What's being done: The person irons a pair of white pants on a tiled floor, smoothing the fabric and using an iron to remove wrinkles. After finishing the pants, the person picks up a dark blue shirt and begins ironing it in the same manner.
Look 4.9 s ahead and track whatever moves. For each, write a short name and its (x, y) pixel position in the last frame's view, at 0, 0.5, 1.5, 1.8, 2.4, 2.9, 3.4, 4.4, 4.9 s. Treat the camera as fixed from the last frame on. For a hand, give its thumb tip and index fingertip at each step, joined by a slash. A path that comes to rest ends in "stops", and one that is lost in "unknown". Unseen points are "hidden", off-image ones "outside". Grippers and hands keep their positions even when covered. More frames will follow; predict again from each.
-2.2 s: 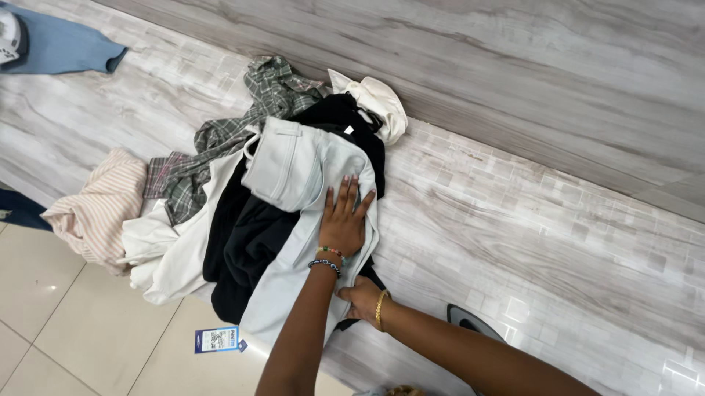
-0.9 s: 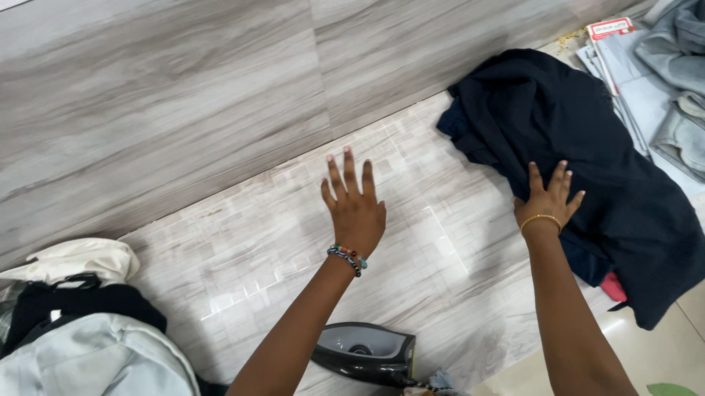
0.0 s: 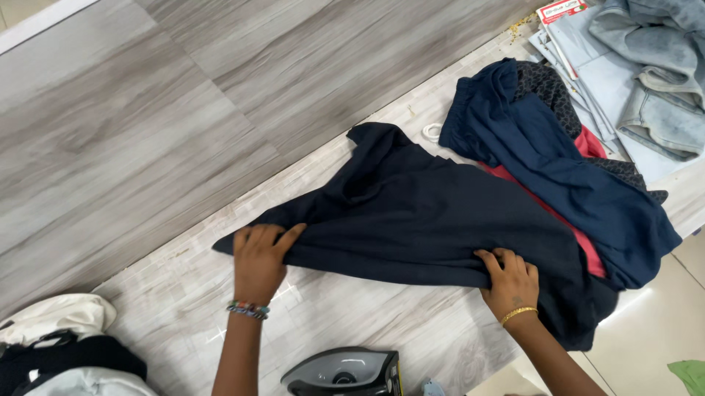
dark navy shirt: (430, 220) (189, 283) (251, 290) (223, 315) (179, 341) (243, 318) (103, 232) (276, 294) (276, 297)
dark teal-blue garment: (337, 193) (364, 268) (136, 381) (136, 381) (136, 381) (136, 381) outside (233, 232) (231, 232)
left hand: (276, 244)/(301, 223) outside (284, 310)/(268, 294) (289, 241)/(278, 212) (286, 344)/(242, 304) (253, 317)/(227, 265) (39, 290)/outside (287, 309)/(282, 296) (249, 284)/(242, 271)
right hand: (483, 282)/(477, 251) (339, 198)/(308, 189) (358, 263)/(349, 251) (346, 303)/(357, 286) (298, 323)/(279, 298) (335, 288)/(327, 257) (235, 158)/(240, 162) (337, 224)/(308, 212) (291, 224)/(299, 209)

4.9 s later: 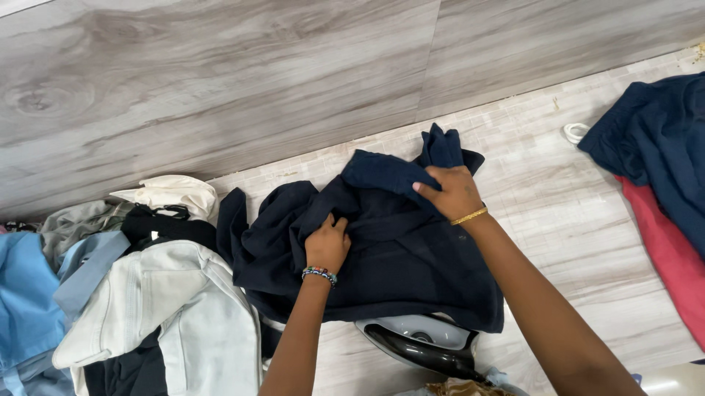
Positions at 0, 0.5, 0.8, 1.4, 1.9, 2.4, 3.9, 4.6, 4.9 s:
dark navy shirt: (369, 253) (370, 244) (360, 250) (364, 230) (358, 206) (369, 212) (375, 222) (377, 210) (402, 217)
black and gray iron: (421, 343) (421, 343) (421, 343) (421, 343) (421, 343) (427, 338) (565, 268) stops
dark teal-blue garment: (397, 171) (556, 221) stops
left hand: (347, 233)/(345, 218) (364, 222)/(362, 214) (283, 267)/(286, 250) (244, 184)/(238, 178) (359, 284)/(363, 234) (365, 297)/(370, 286) (413, 308)/(413, 296) (328, 345)/(338, 320) (384, 353)/(378, 349)
right hand: (415, 187)/(424, 175) (468, 225)/(492, 172) (434, 212)/(437, 186) (448, 144)/(456, 127) (449, 267)/(448, 211) (428, 354)/(407, 314) (477, 293)/(449, 280) (539, 178)/(523, 167) (439, 286)/(423, 265)

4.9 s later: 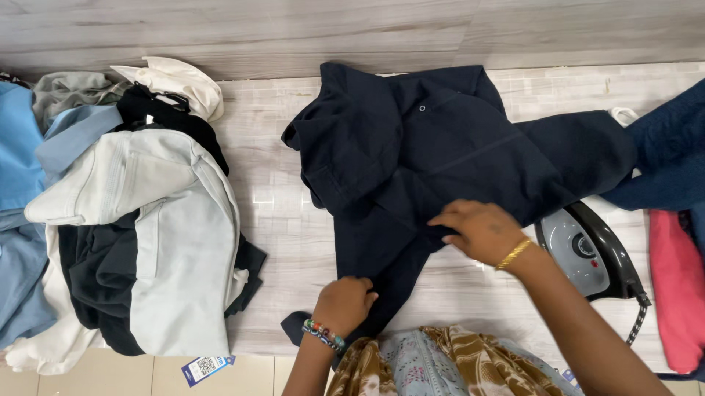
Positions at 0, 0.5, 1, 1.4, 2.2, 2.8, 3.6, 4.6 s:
dark navy shirt: (424, 165) (415, 149) (421, 144) (417, 138) (407, 137) (402, 135) stops
black and gray iron: (586, 251) (586, 251) (586, 251) (586, 251) (481, 223) (416, 185) (375, 192) (417, 230)
left hand: (374, 296)/(368, 292) (382, 230)/(362, 190) (358, 187)/(335, 164) (365, 201)/(334, 168) (388, 215)/(383, 148) (359, 229)/(330, 175) (319, 156)/(309, 133) (353, 167)/(332, 141)
right hand: (446, 242)/(434, 219) (416, 201)/(416, 142) (410, 255)/(411, 181) (427, 262)/(420, 188) (468, 202)/(474, 175) (387, 180)/(382, 155) (351, 193)/(342, 170) (391, 235)/(379, 213)

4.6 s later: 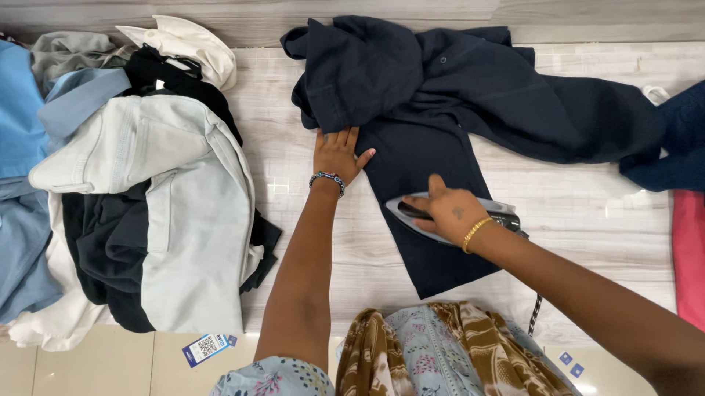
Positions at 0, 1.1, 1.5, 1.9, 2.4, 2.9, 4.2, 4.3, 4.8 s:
dark navy shirt: (430, 116) (439, 123) (442, 129) (460, 121) (357, 165) (403, 169) (375, 131) (369, 129) (371, 137)
black and gray iron: (452, 220) (555, 254) (659, 262) (659, 262) (659, 262) (659, 262) (480, 147) (461, 146) (491, 139)
left hand: (376, 151)/(354, 121) (389, 232)/(392, 203) (390, 225)/(389, 221) (426, 221)/(433, 193) (288, 232)/(282, 233) (388, 62)/(377, 54) (408, 187)/(420, 177) (400, 166)/(413, 156) (411, 117)/(395, 83)
right hand: (416, 224)/(404, 200) (530, 237)/(531, 211) (551, 212)/(593, 190) (529, 211)/(530, 194) (408, 231)/(403, 214) (545, 182)/(527, 172) (461, 134)/(455, 101) (440, 128)/(433, 100) (471, 122)/(472, 95)

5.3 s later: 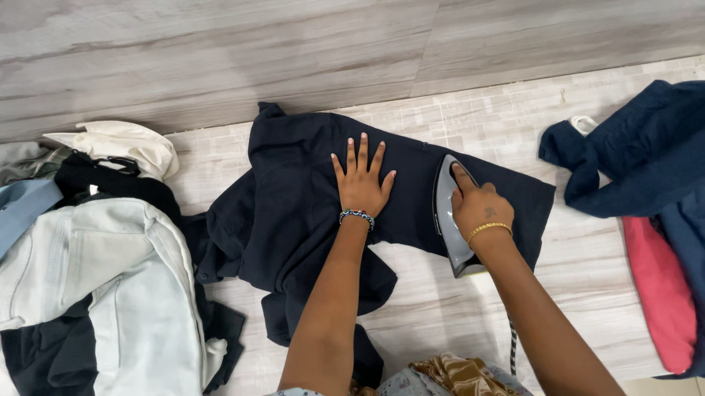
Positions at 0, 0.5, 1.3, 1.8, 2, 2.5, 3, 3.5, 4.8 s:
dark navy shirt: (325, 204) (330, 205) (335, 214) (321, 222) (352, 216) (375, 217) (433, 268) (280, 227) (259, 241)
black and gray iron: (463, 217) (507, 232) (625, 271) (599, 274) stops
left hand: (393, 174)/(381, 145) (394, 178)/(382, 148) (409, 208)/(401, 174) (227, 235)/(207, 230) (273, 232)/(252, 226) (324, 252)/(319, 202) (410, 287)/(400, 258) (207, 223)/(194, 204) (373, 323)/(371, 302)
right hand: (456, 193)/(458, 167) (513, 208)/(517, 183) (564, 231)/(597, 202) (335, 281)/(325, 271) (412, 230)/(398, 229) (367, 253)/(360, 238) (489, 241)/(489, 217) (352, 189)/(348, 173) (487, 286)/(469, 272)

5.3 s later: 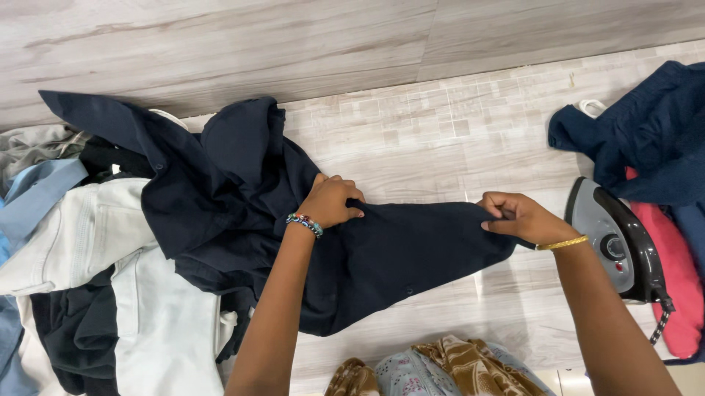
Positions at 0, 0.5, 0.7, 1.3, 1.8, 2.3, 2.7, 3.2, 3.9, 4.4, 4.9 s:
dark navy shirt: (270, 220) (272, 213) (269, 210) (272, 209) (284, 217) (281, 214) (279, 209) (279, 210) (281, 211) stops
black and gray iron: (614, 242) (614, 242) (614, 242) (590, 229) (393, 251) (442, 234) (483, 219) (524, 210) (529, 220) (621, 239) (621, 239)
left hand: (362, 217)/(360, 209) (416, 232)/(409, 193) (434, 236)/(413, 198) (401, 235)/(373, 202) (365, 278)/(366, 242) (409, 223)/(398, 192) (418, 230)/(398, 194) (413, 233)/(396, 197) (442, 239)/(426, 198) (414, 232)/(406, 197) (348, 292)/(351, 284)
right hand: (483, 228)/(500, 219) (437, 209)/(447, 171) (449, 209)/(460, 172) (588, 214)/(612, 182) (380, 237)/(368, 205) (435, 218)/(423, 186) (477, 205)/(463, 177) (519, 187)/(515, 159) (522, 201)/(514, 171) (514, 213)/(512, 183) (503, 261)/(503, 261)

